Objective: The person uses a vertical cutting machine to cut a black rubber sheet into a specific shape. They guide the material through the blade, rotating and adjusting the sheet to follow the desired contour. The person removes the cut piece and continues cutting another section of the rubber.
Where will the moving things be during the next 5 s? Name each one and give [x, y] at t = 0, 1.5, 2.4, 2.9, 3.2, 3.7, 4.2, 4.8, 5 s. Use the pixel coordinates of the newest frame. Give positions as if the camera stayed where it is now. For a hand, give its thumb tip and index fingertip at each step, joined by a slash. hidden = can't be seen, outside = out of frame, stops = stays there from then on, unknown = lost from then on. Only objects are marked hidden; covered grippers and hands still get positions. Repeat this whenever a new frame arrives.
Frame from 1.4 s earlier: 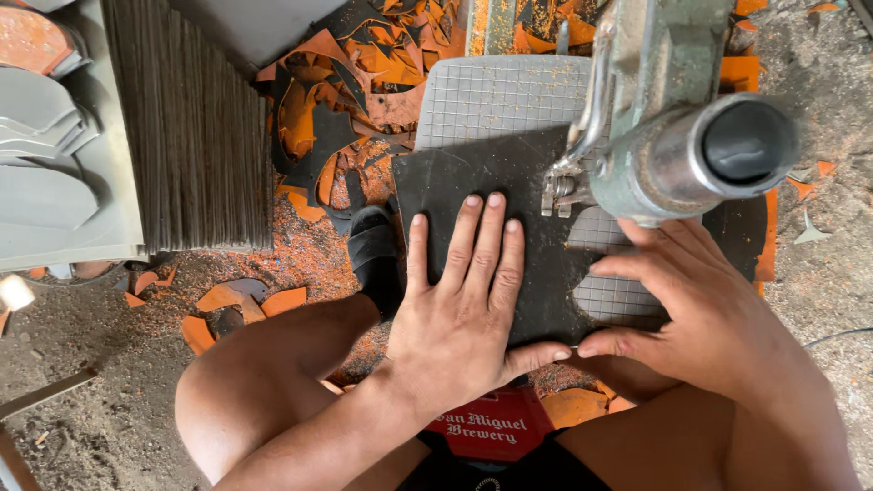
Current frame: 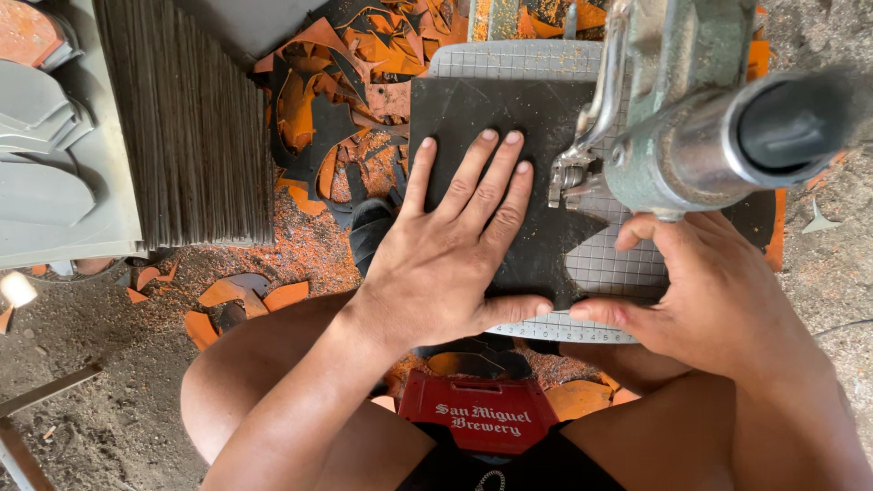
black rubber sheet piece: [525, 191] [517, 157] [517, 136] [517, 125] [513, 113] [506, 108] [474, 122] [454, 134] [448, 133]
left hand: [553, 310]/[516, 165] [557, 278]/[529, 130] [559, 255]/[533, 107] [557, 246]/[536, 101] [550, 238]/[532, 90] [559, 228]/[529, 77] [566, 227]/[498, 99] [549, 230]/[521, 112] [551, 225]/[511, 111]
right hand: [588, 316]/[639, 239] [583, 288]/[633, 137] [586, 262]/[631, 118] [582, 257]/[628, 109] [581, 250]/[631, 109] [585, 238]/[636, 105] [600, 214]/[649, 107] [606, 181]/[647, 110] [609, 177]/[649, 118]

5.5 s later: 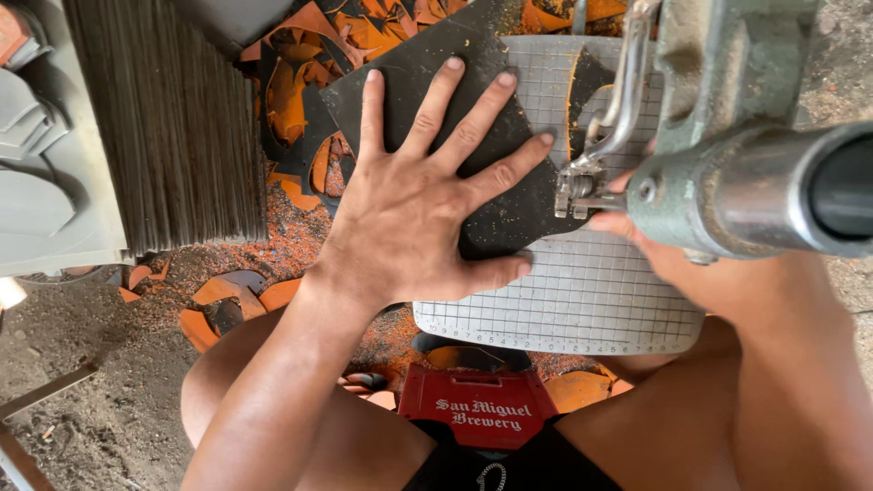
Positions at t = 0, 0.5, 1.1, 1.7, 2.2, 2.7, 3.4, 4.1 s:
black rubber sheet piece: [450, 136] [437, 157] [431, 164] [433, 157] [421, 227] [560, 353] [568, 326] [581, 307]
left hand: [523, 274]/[548, 144] [541, 264]/[533, 156] [554, 249]/[515, 135] [566, 225]/[506, 109] [599, 302]/[456, 140] [538, 421]/[506, 323] [550, 400]/[523, 289] [557, 386]/[533, 275]
right hand: [609, 223]/[649, 190] [624, 203]/[644, 175] [626, 125]/[638, 97] [634, 98]/[643, 68] [682, 159]/[701, 127] [564, 406]/[571, 302] [567, 327]/[586, 273] [581, 349]/[618, 282]

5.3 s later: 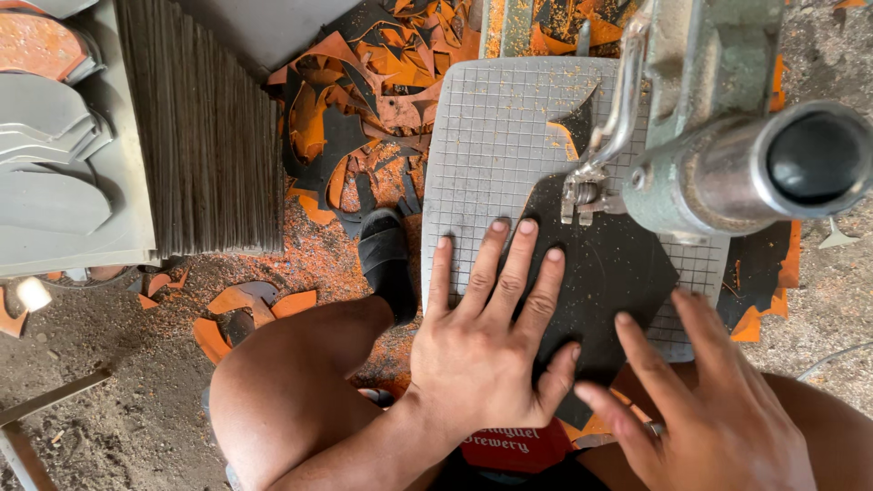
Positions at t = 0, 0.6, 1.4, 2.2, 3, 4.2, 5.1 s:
black rubber sheet piece: [593, 280] [593, 271] [595, 254] [590, 232] [582, 237] [569, 203] [559, 172]
left hand: [570, 348]/[551, 253] [579, 334]/[553, 240] [578, 306]/[534, 202] [602, 278]/[526, 179] [529, 348]/[508, 265] [536, 316]/[513, 229] [550, 291]/[514, 205]
right hand: [588, 396]/[627, 323] [564, 411]/[622, 327] [563, 388]/[619, 298] [592, 370]/[625, 277] [614, 356]/[635, 295] [616, 317]/[645, 252] [626, 281]/[656, 237]

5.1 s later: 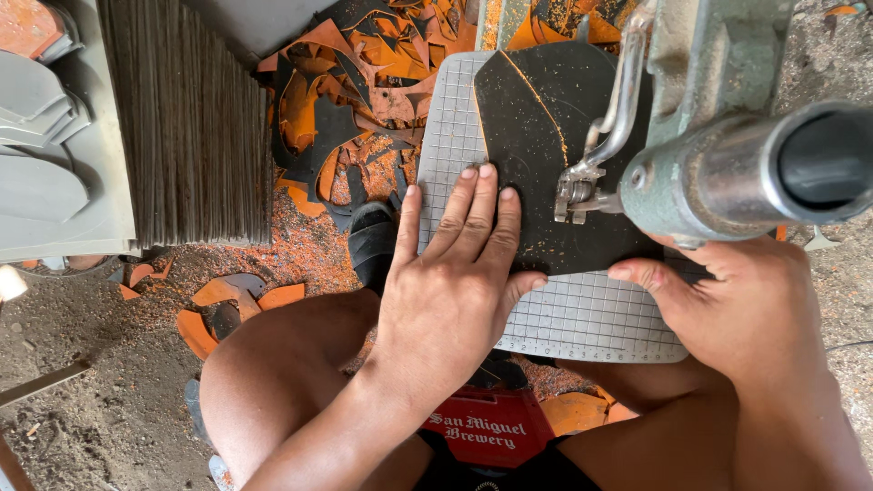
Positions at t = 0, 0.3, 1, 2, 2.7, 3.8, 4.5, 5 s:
black rubber sheet piece: [552, 164] [548, 158] [527, 141] [504, 137] [493, 131] [519, 173] [528, 233] [522, 229]
left hand: [541, 282]/[507, 196] [549, 275]/[508, 194] [513, 260]/[498, 193] [501, 226]/[473, 198] [509, 232]/[488, 206] [514, 225]/[499, 191] [501, 295]/[518, 265] [509, 287]/[520, 257]
right hand: [616, 273]/[646, 229] [625, 261]/[660, 222] [621, 211]/[649, 156] [616, 170]/[639, 119] [606, 109]/[627, 63] [571, 274]/[604, 235] [598, 282]/[598, 246] [599, 274]/[596, 239]

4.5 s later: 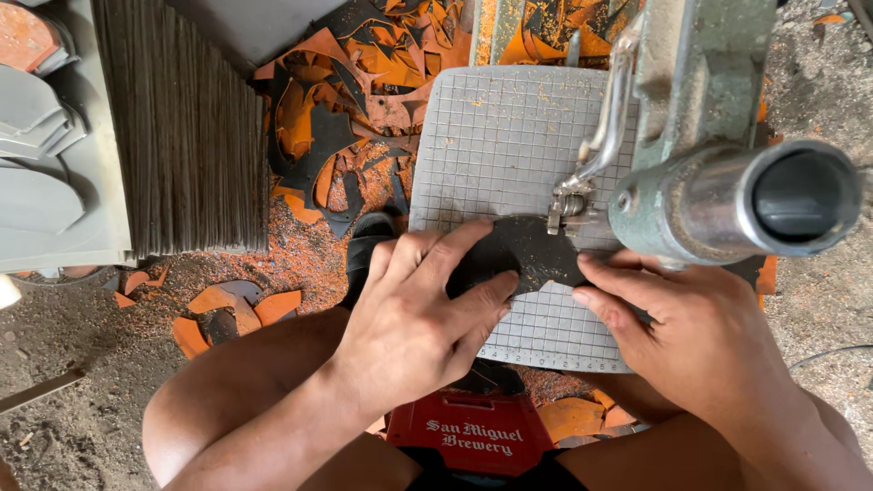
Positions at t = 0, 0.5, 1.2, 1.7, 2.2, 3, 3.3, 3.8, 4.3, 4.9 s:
black rubber sheet piece: [521, 254] [515, 249] [520, 249] [522, 237] [520, 226] [510, 155] [502, 316] hidden hidden hidden
large black rubber sheet with holes: [743, 278] [743, 278] [743, 278] [743, 278] [743, 278] [743, 278] [743, 278] [743, 278] [743, 278] [752, 187]
left hand: [493, 316]/[510, 287] [501, 308]/[512, 279] [509, 312]/[527, 281] [514, 298]/[534, 271] [516, 291]/[537, 260] [510, 216]/[512, 196] [508, 351]/[491, 332] [540, 200]/[481, 69] [451, 200]/[396, 118] [619, 262]/[603, 244]
right hand: [590, 303]/[591, 267] [592, 294]/[588, 259] [609, 268]/[596, 242] [618, 245]/[609, 233] [600, 239]/[631, 222] [654, 185]/[662, 145] [774, 118]/[840, 76] [789, 115]/[794, 107] [824, 151]/[827, 152] [667, 270]/[707, 244]

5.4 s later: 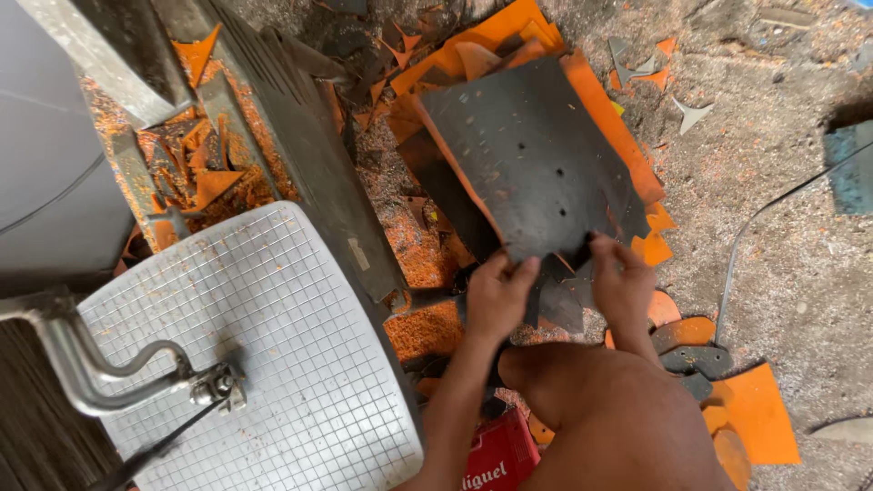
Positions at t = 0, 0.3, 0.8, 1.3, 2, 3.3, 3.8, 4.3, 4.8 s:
large black rubber sheet with holes: [532, 164] [647, 152] [564, 329] outside [521, 435] [267, 456] [195, 465] [96, 487] [84, 452]
left hand: [538, 254]/[534, 271] [623, 242]/[614, 242] outside outside outside outside outside outside/[198, 437] outside/[179, 414]
right hand: [602, 238]/[596, 242] [633, 211]/[606, 221] [650, 238]/[681, 183] [711, 353]/[739, 302] [702, 453]/[763, 432] [394, 439]/[361, 435] [348, 472]/[322, 447] [325, 488]/[307, 446] [325, 473]/[321, 385]

